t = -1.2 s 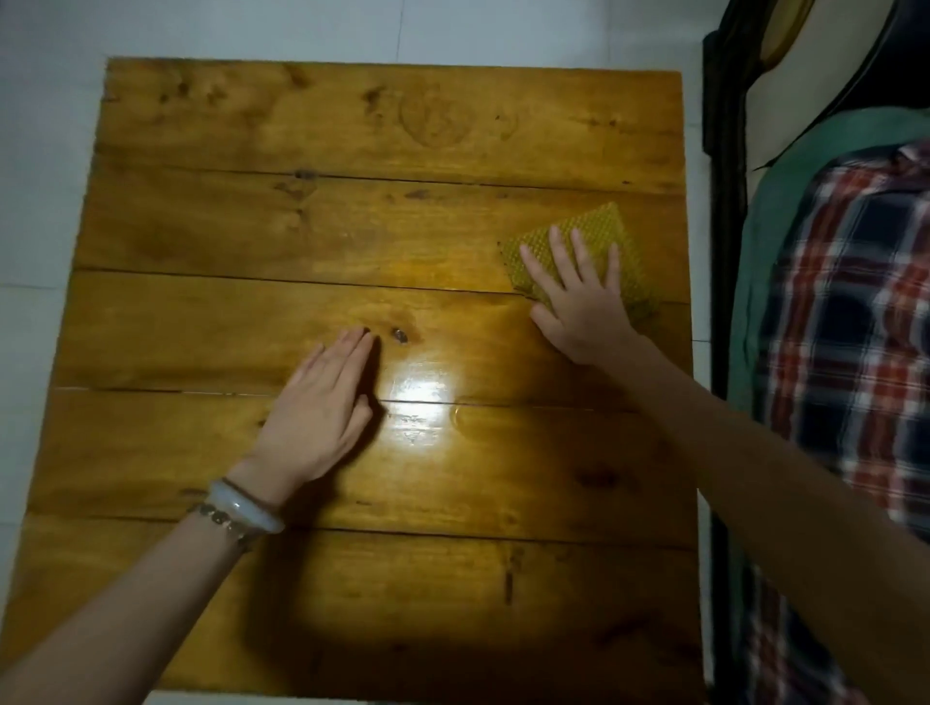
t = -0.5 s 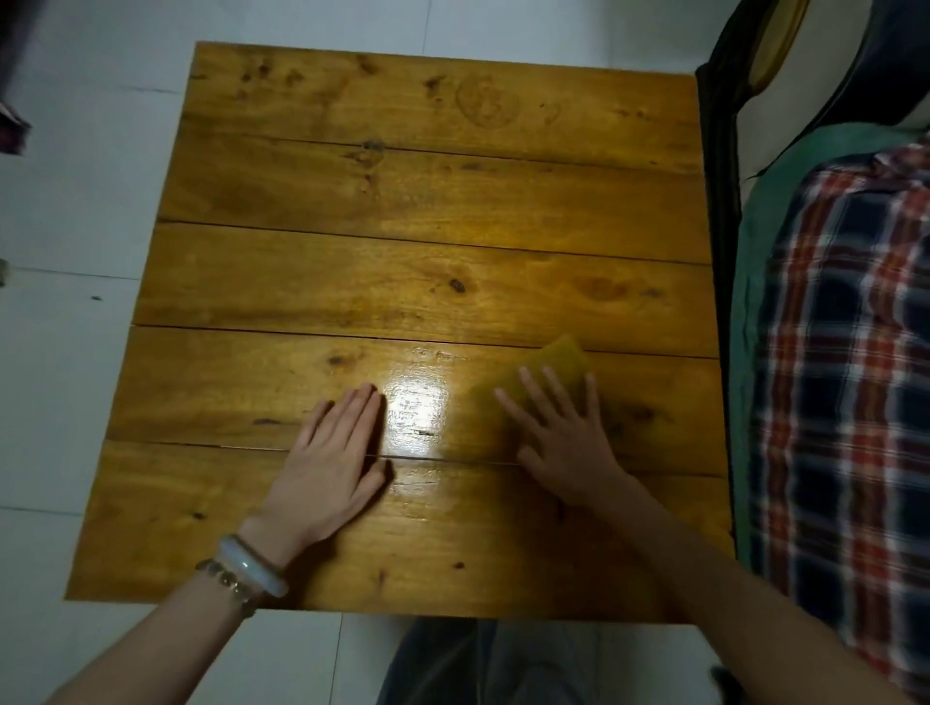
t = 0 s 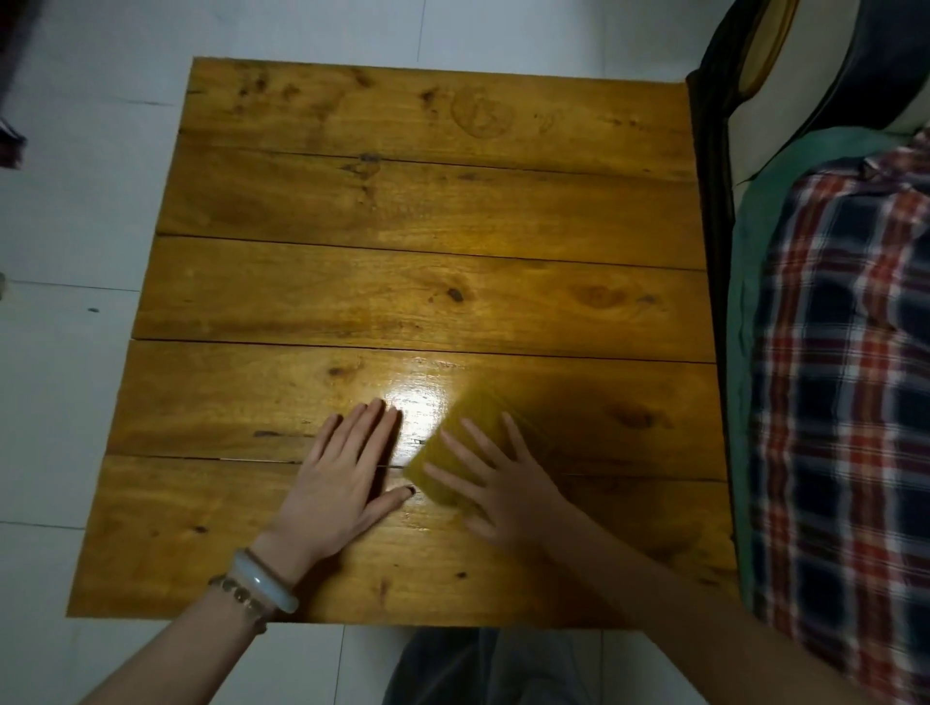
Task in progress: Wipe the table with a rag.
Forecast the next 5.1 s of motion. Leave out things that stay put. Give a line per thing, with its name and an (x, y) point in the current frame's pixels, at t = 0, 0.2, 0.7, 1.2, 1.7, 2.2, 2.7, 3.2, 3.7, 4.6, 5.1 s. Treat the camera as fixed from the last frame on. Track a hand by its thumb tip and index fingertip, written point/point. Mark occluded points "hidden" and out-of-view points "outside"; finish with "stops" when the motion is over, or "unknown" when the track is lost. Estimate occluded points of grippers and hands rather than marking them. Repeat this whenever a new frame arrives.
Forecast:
yellow mesh rag: (472, 448) (595, 397) (446, 319) (566, 312) (476, 348) (588, 401) (510, 531) (392, 510) (375, 332) (327, 311) (499, 327)
left hand: (415, 485)/(390, 410) (416, 475)/(391, 404) (379, 429)/(340, 376) (400, 461)/(364, 406) (396, 483)/(364, 426) (402, 468)/(372, 410) (351, 518)/(334, 464) (298, 539)/(280, 482) (319, 519)/(293, 467) (286, 455)/(250, 419) (350, 425)/(322, 382)
right hand: (463, 517)/(432, 461) (569, 451)/(542, 394) (403, 368)/(389, 317) (535, 340)/(526, 291) (459, 390)/(429, 350) (551, 426)/(554, 371) (499, 603)/(468, 534) (375, 584)/(344, 530) (335, 358)/(336, 312) (295, 358)/(268, 316) (478, 375)/(458, 329)

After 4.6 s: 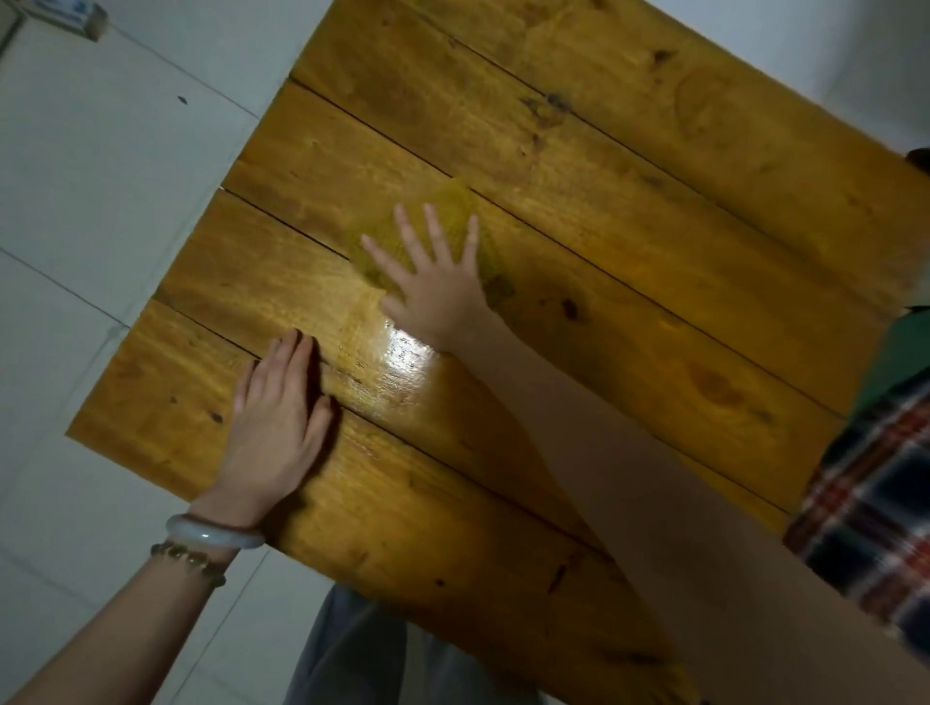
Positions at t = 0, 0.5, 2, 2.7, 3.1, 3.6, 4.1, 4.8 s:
yellow mesh rag: (432, 259) (601, 372) (688, 368) (855, 237) (860, 227) (877, 220) (893, 226) outside
left hand: (330, 396)/(307, 337) (409, 405)/(397, 340) (655, 296)/(658, 289) (868, 156)/(868, 153) (878, 144)/(875, 135) (844, 236)/(852, 217) (828, 254)/(820, 246) outside
right hand: (378, 294)/(369, 234) (552, 408)/(556, 349) (752, 354)/(761, 347) outside outside (908, 277)/(904, 258) (903, 303)/(904, 301) outside

